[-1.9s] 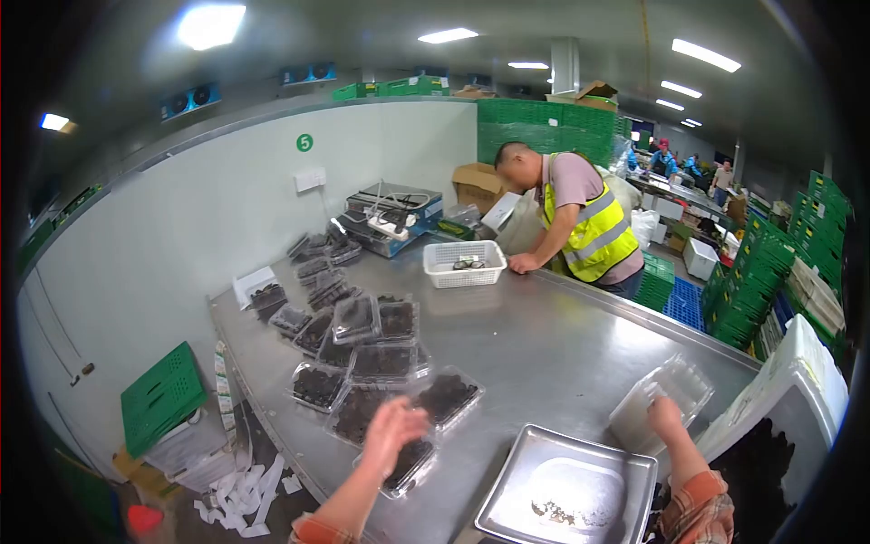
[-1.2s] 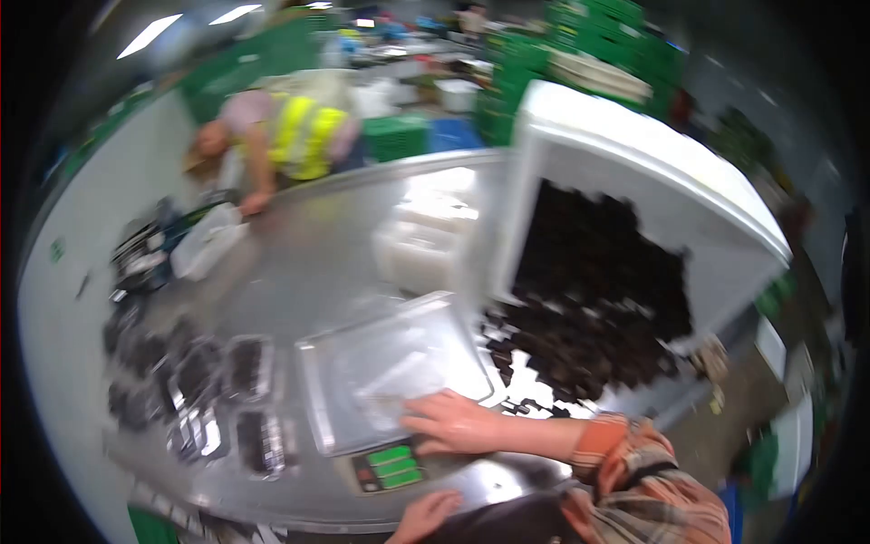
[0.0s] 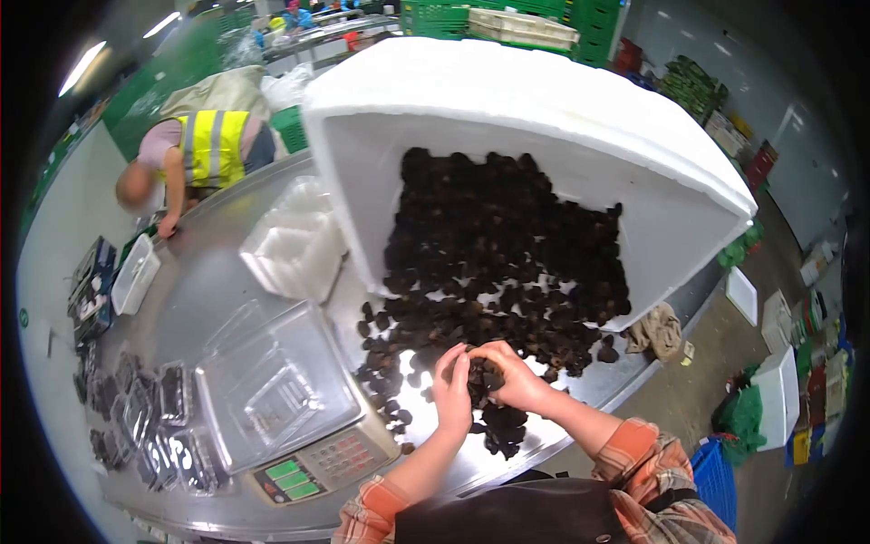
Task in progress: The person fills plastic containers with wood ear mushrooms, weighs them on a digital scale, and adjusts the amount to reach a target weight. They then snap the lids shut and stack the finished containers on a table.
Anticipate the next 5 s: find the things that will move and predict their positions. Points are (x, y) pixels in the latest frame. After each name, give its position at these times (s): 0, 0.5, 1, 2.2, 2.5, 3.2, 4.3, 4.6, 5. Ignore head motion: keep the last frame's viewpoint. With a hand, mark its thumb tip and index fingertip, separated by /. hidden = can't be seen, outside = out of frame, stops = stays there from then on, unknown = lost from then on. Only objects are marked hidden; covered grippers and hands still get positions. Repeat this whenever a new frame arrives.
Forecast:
clear plastic clamshell container: (272, 384) (272, 384) (272, 384) (272, 384) (272, 384) (257, 398) (78, 402) (71, 414) (71, 414)
clear plastic clamshell container: hidden hidden hidden hidden hidden hidden (274, 251) (292, 245) (275, 361)
handful of wood ear mushrooms: (480, 377) (264, 394) (261, 408) (261, 408) (261, 408) (261, 411) (78, 402) (71, 414) (71, 414)
left hand: (460, 358)/(460, 348) (233, 383)/(240, 375) (256, 485)/(259, 479) (340, 507)/(345, 498) (223, 480)/(233, 476) (206, 409)/(210, 392) (108, 421)/(113, 413) (193, 447)/(203, 437) (347, 514)/(343, 505)
right hand: (482, 394)/(467, 356) (275, 422)/(250, 376) (420, 442)/(419, 413) (270, 399)/(262, 393) (390, 425)/(381, 406) (268, 327)/(277, 331) (248, 272)/(247, 261) (286, 267)/(293, 262) (277, 385)/(266, 373)

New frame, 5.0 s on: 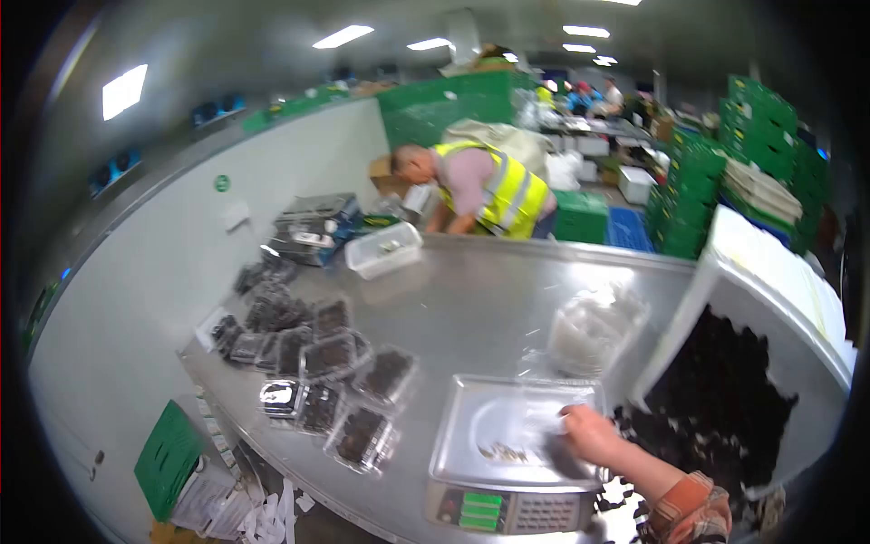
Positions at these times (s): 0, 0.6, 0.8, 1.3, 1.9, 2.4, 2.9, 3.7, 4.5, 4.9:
clear plastic clamshell container: (551, 415) (543, 444) (543, 444) (543, 444) (543, 444) (543, 444) (543, 444) (550, 440) (515, 442) (302, 331)
handful of wood ear mushrooms: hidden hidden (666, 520) (666, 485) (592, 455) (546, 456) (546, 456) (546, 456) (516, 437) (301, 330)
left hand: outside outside/(601, 532) (639, 519)/(650, 491) (664, 465)/(666, 468) (596, 441)/(585, 433) (519, 445)/(522, 425) (449, 427)/(444, 417) (500, 414)/(504, 404) (479, 459)/(486, 459) (344, 402)/(355, 398)
right hand: (566, 436)/(563, 423) (661, 503)/(671, 481) (681, 524)/(696, 489) (653, 503)/(674, 465) (585, 482)/(600, 436) (595, 462)/(597, 438) (606, 537)/(618, 515) (616, 416)/(603, 414) (568, 461)/(571, 447) (567, 345)/(576, 330)

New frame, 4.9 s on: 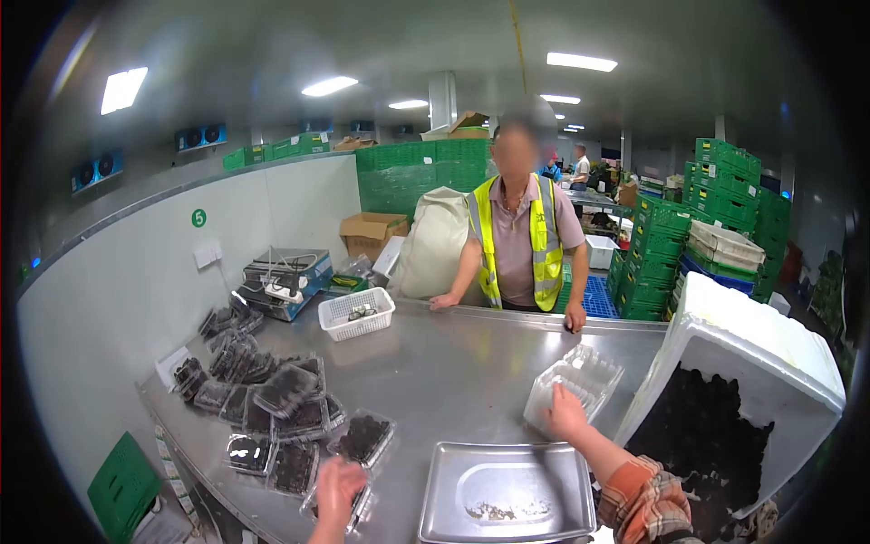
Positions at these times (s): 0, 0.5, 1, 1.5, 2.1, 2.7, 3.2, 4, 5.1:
clear plastic clamshell container: (285, 390) (257, 364) hidden hidden hidden hidden hidden hidden hidden
clear plastic clamshell container: (571, 394) (570, 394) (549, 441) (519, 495) stops
handful of wood ear mushrooms: (285, 390) (257, 364) hidden hidden hidden hidden hidden hidden hidden
handful of wood ear mushrooms: hidden hidden hidden (628, 524) (650, 528) (605, 503) (520, 505) stops
left hand: (331, 465)/(339, 462) (376, 526)/(379, 521) unknown
right hand: (548, 409)/(556, 394) (572, 402)/(583, 396) unknown

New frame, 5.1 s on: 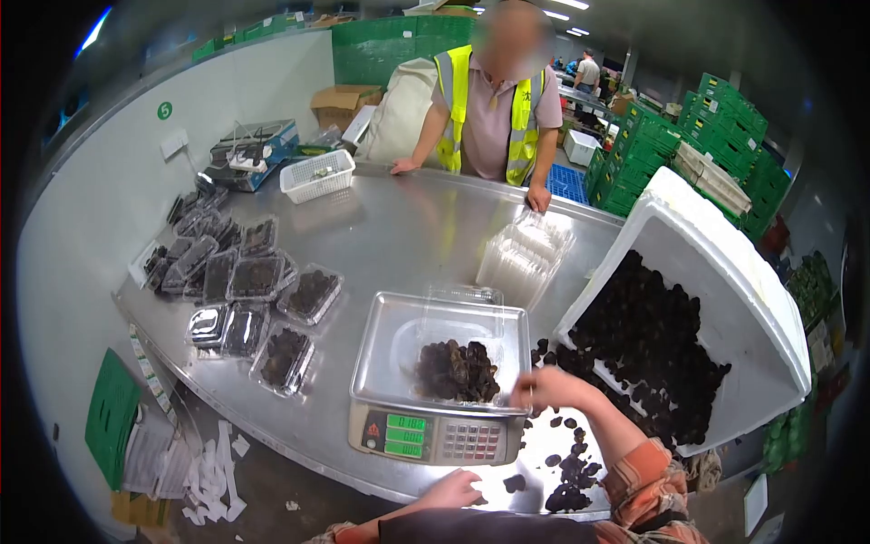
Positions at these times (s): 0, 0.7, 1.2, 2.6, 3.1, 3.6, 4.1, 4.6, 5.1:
clear plastic clamshell container: (458, 358) (458, 358) (455, 355) (250, 246) (229, 238) stops
clear plastic clamshell container: hidden hidden hidden (524, 261) (500, 301) (464, 357) hidden hidden hidden
handful of wood ear mushrooms: (457, 370) (457, 370) (457, 370) (249, 235) (230, 226) hidden hidden hidden hidden
left hand: (477, 495)/(475, 483) (466, 492)/(470, 488) (429, 466)/(435, 466) (280, 322)/(288, 317) unknown
right hand: (515, 402)/(518, 396) (504, 356)/(510, 359) (521, 300)/(503, 305) (516, 275)/(519, 271) unknown

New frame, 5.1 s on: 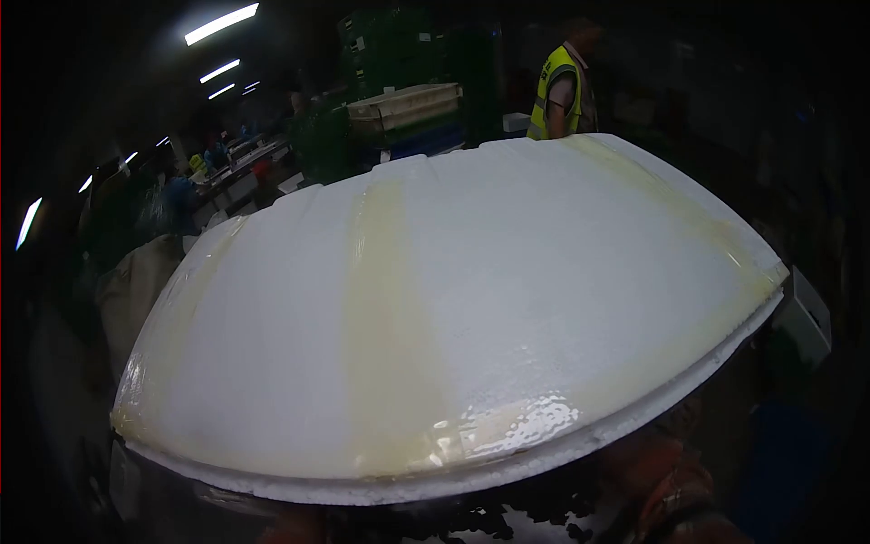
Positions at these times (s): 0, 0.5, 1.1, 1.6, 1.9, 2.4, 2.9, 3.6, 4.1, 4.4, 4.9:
left hand: (402, 422)/(393, 408) (432, 472)/(428, 453) outside outside outside unknown
right hand: (453, 404)/(453, 381) (467, 473)/(458, 451) outside outside outside unknown

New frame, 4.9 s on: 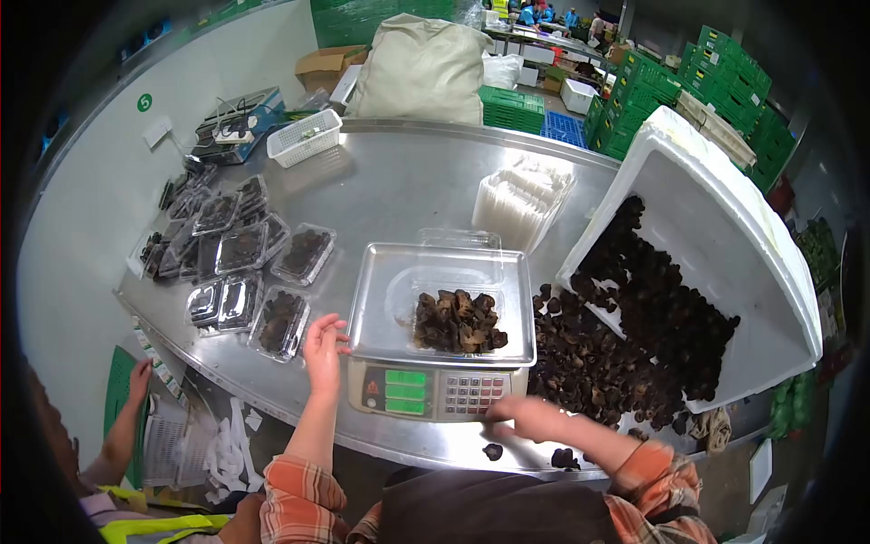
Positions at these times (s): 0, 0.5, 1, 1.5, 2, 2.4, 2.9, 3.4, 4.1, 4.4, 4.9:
clear plastic clamshell container: (457, 305) (457, 305) (457, 309) (457, 323) (444, 300) (276, 234) (320, 197) stops
clear plastic clamshell container: hidden hidden hidden hidden hidden (516, 205) (520, 209) (451, 256) (453, 296) stops
handful of wood ear mushrooms: (458, 321) (458, 321) (458, 321) (454, 318) (440, 297) (276, 235) (320, 197) stops
handful of wood ear mushrooms: hidden hidden hidden hidden hidden hidden hidden hidden (596, 411) (596, 396) (580, 330)
left hand: (333, 327)/(337, 317) (329, 310)/(335, 304) (397, 248)/(410, 265) (406, 347)/(401, 321) (389, 333)/(385, 332) (282, 295)/(286, 295) (305, 371)/(311, 365) (407, 423)/(408, 418) (559, 446)/(574, 397) (596, 393)/(589, 370) (562, 305)/(556, 296)
right hand: (497, 429)/(488, 415) (537, 452)/(539, 441) (560, 369)/(564, 356) (504, 342)/(506, 333) (481, 316)/(485, 298) (512, 207)/(513, 191) (522, 221)/(528, 216) (472, 310)/(471, 304) (603, 448)/(628, 400) (585, 419)/(601, 376) (567, 358)/(574, 309)

